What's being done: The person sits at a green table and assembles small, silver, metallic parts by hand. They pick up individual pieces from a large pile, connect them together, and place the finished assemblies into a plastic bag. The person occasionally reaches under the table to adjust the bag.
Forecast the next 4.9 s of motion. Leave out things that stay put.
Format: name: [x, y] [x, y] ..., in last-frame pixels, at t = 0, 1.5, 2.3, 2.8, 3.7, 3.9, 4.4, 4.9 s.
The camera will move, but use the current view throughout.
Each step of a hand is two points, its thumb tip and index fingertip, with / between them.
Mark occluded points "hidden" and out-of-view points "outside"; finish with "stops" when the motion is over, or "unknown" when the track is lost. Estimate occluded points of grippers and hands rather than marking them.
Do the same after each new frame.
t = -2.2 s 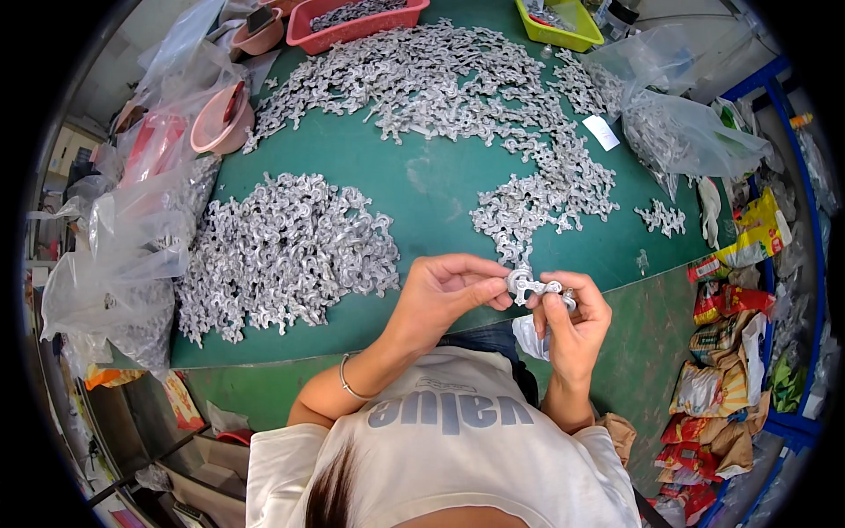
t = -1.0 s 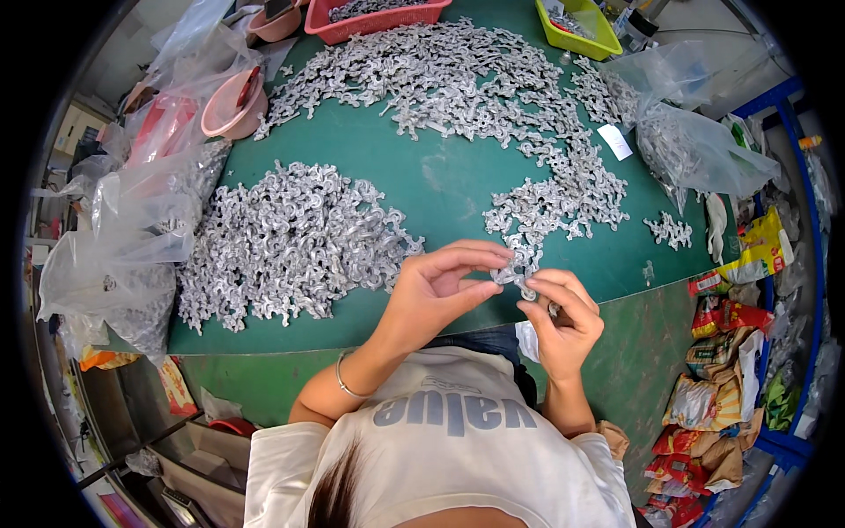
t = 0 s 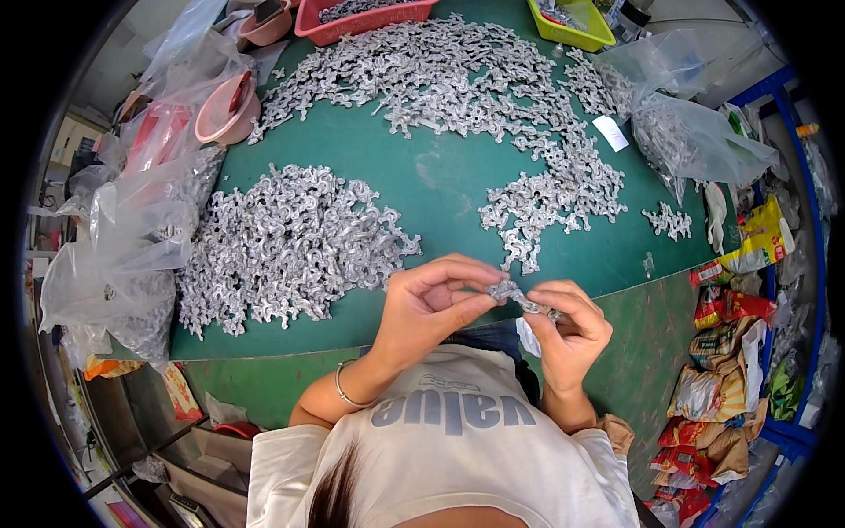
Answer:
silver metal part: [528, 259] [528, 259] [511, 257] [517, 273] hidden hidden hidden hidden
silver metal part: [510, 255] [510, 255] [510, 255] [510, 255] [510, 255] [501, 258] [493, 273] hidden
handful of silver metal parts: [556, 315] [564, 270] [558, 276] [552, 282] hidden hidden [535, 275] hidden
left hand: [486, 300]/[496, 278] [369, 235]/[366, 232] [496, 284]/[497, 258] [491, 295]/[494, 268] [408, 262]/[407, 241] [479, 287]/[480, 259] [489, 286]/[487, 255] [362, 246]/[360, 229]
right hand: [519, 312]/[531, 294] [539, 259]/[547, 244] [526, 251]/[525, 255] [539, 274]/[527, 255] [513, 268]/[523, 247] [503, 269]/[515, 245] [514, 270]/[510, 266] [535, 278]/[552, 257]

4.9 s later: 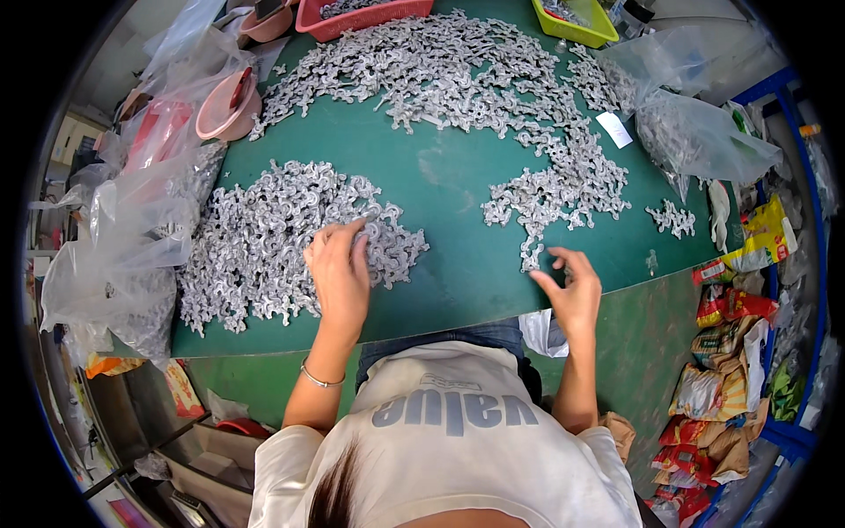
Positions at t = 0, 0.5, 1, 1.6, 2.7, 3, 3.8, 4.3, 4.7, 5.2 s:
silver metal part: [531, 256] [530, 261] [520, 285] [524, 292] [523, 304] [526, 301] hidden hidden hidden hidden
silver metal part: hidden hidden hidden hidden hidden [496, 214] [496, 214] [499, 212] [525, 262] [528, 284]
handful of silver metal parts: hidden hidden hidden hidden [571, 312] [570, 304] [566, 284] [564, 288] [563, 287] [576, 297]
left hand: [364, 242]/[363, 224] [446, 272]/[445, 245] [492, 298]/[498, 281] [489, 297]/[496, 302] [495, 322]/[493, 300] [495, 321]/[497, 310] [496, 285]/[495, 264] [494, 224]/[492, 205] [511, 282]/[515, 247] [512, 300]/[518, 265]
right hand: [538, 276]/[555, 254] [549, 255]/[535, 274] [543, 276]/[523, 290] [549, 283]/[528, 268] [552, 296]/[537, 289] [549, 288]/[539, 287] [588, 256]/[576, 276] [564, 259]/[556, 243] [537, 272]/[537, 256] [554, 285]/[558, 263]

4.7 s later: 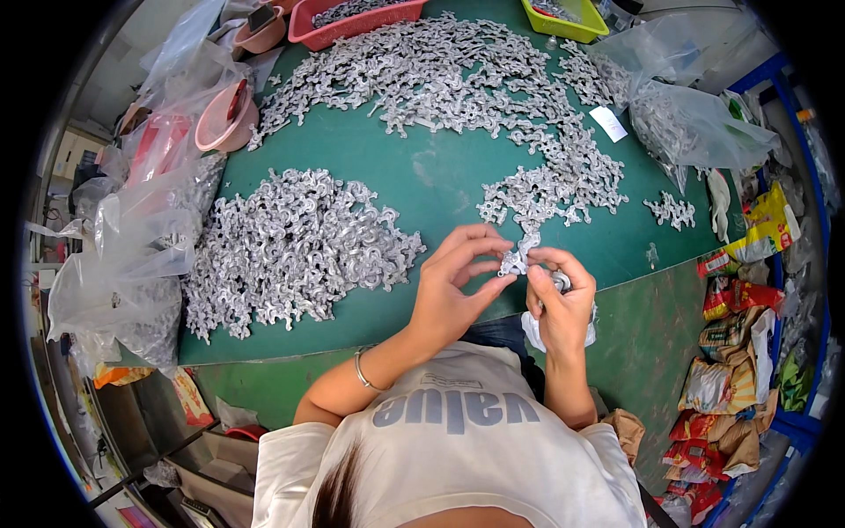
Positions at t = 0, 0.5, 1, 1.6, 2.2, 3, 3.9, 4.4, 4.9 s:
silver metal part: [518, 259] [519, 280] [518, 280] [519, 290] [649, 244] hidden hidden hidden hidden
silver metal part: hidden hidden hidden hidden hidden hidden [578, 252] [580, 267] [581, 271]
handful of silver metal parts: [558, 282] [571, 292] [572, 299] [570, 311] [643, 260] hidden [605, 276] [616, 278] [598, 297]
left hand: [506, 279]/[508, 244] [506, 297]/[510, 262] [491, 277]/[504, 278] [493, 277]/[508, 282] [488, 279]/[492, 254] outside [555, 272]/[574, 238] [557, 279]/[561, 271] [559, 280]/[563, 282]
right hand: [532, 269]/[531, 252] [548, 281]/[552, 258] [552, 284]/[549, 287] [548, 307]/[549, 306] [658, 237]/[652, 237] [582, 228]/[589, 215] [575, 267]/[589, 240] [596, 263]/[589, 264] [602, 263]/[593, 271]

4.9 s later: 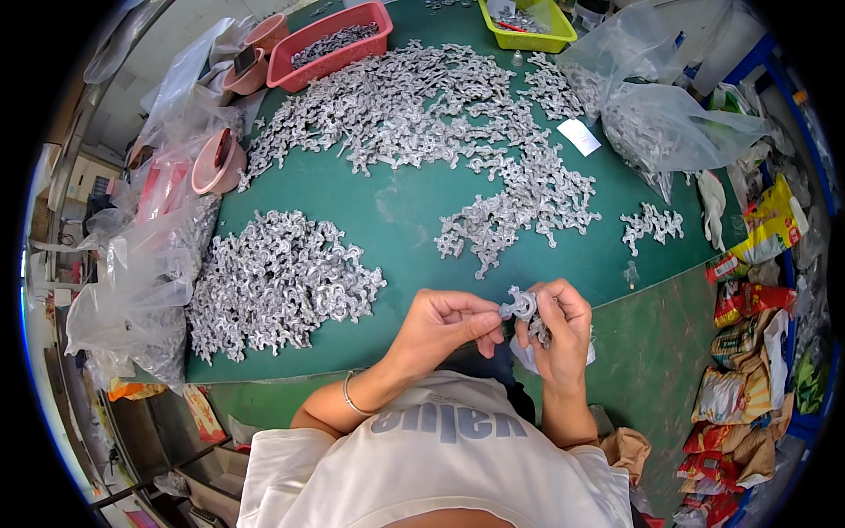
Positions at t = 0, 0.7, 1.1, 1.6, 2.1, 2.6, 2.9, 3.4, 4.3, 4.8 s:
silver metal part: [450, 244] [444, 250] [440, 217] [180, 258] hidden hidden hidden hidden hidden hidden
silver metal part: hidden hidden hidden hidden hidden hidden [521, 229] [490, 286] [510, 303] [521, 302]
handful of silver metal parts: [540, 330] [544, 302] [524, 295] [551, 305] [569, 291] [560, 263] [553, 245] [543, 299] [551, 311] [557, 302]
left hand: [493, 315]/[501, 316] [445, 266]/[435, 242] [447, 228]/[436, 205] [192, 264]/[174, 263] [163, 257]/[136, 270] [470, 285]/[467, 249] [461, 285]/[455, 239] [468, 294]/[473, 275] [478, 313]/[491, 314] [492, 323]/[504, 313]
right hand: [544, 295]/[535, 303] [538, 279]/[529, 267] [502, 278]/[493, 275] [539, 280]/[531, 277] [553, 269]/[542, 274] [549, 200]/[552, 188] [527, 238]/[520, 228] [514, 283]/[501, 274] [533, 288]/[510, 283] [547, 273]/[518, 278]

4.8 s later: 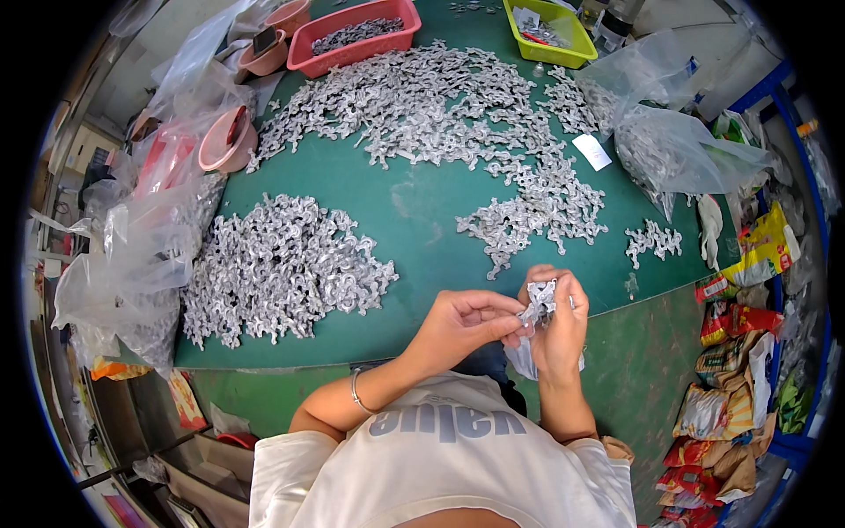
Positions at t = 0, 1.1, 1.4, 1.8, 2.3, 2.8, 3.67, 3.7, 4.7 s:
silver metal part: [539, 302] [575, 341] [578, 348] [577, 348] [576, 348] [574, 345] [570, 334] stops
handful of silver metal parts: [572, 304] hidden hidden hidden hidden hidden [606, 339] stops
left hand: [511, 320]/[522, 312] [542, 370]/[553, 358] [544, 374]/[555, 362] [544, 376]/[555, 364] [542, 374]/[553, 360] [542, 372]/[554, 358] [540, 349]/[555, 347] stops
right hand: [565, 276]/[536, 279] [621, 329]/[570, 322] [624, 337]/[573, 326] [623, 335]/[572, 329] [615, 330]/[574, 328] [611, 320]/[576, 323] [598, 309]/[583, 320] [596, 308]/[583, 320] [596, 315]/[580, 322]

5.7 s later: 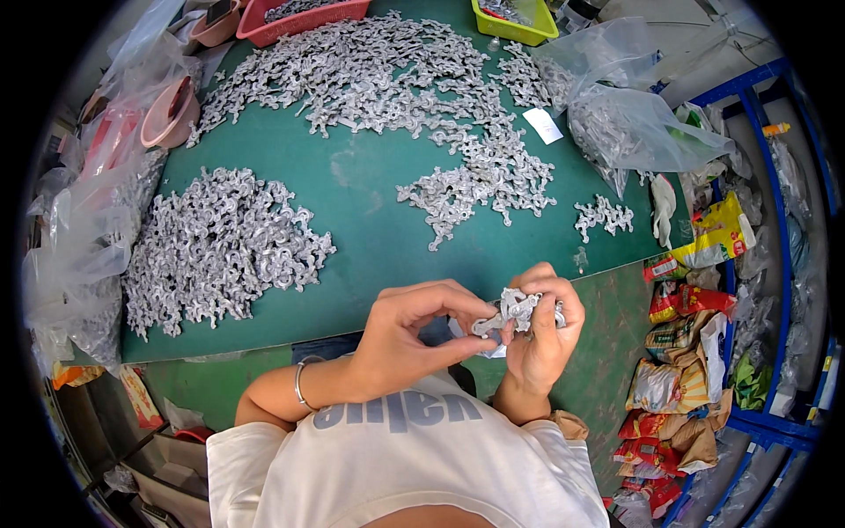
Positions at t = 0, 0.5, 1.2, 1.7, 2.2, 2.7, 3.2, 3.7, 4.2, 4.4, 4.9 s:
silver metal part: hidden [421, 196] [455, 251] [468, 271] [473, 275] [470, 269] [473, 274] [470, 279] [471, 270] [469, 268] hidden
handful of silver metal parts: [558, 314] [536, 283] [508, 276] [522, 295] [498, 312] [493, 312] [492, 319] [498, 315] [491, 319] [490, 318] [596, 256]
left hand: [480, 349]/[487, 314] [417, 229]/[411, 195] [441, 252]/[448, 237] [445, 284]/[454, 250] [450, 271]/[458, 264] [441, 253]/[456, 264] [454, 274]/[465, 263] [457, 290]/[462, 267] [451, 270]/[472, 256] [448, 266]/[469, 255] [430, 257]/[433, 235]
right hand: [548, 298]/[521, 287] [563, 248]/[548, 247] [485, 256]/[482, 231] [481, 287]/[495, 269] [511, 274]/[492, 281] [520, 266]/[492, 275] [508, 272]/[493, 282] [495, 282]/[493, 291] [498, 265]/[492, 286] [495, 264]/[488, 288] [616, 226]/[607, 232]

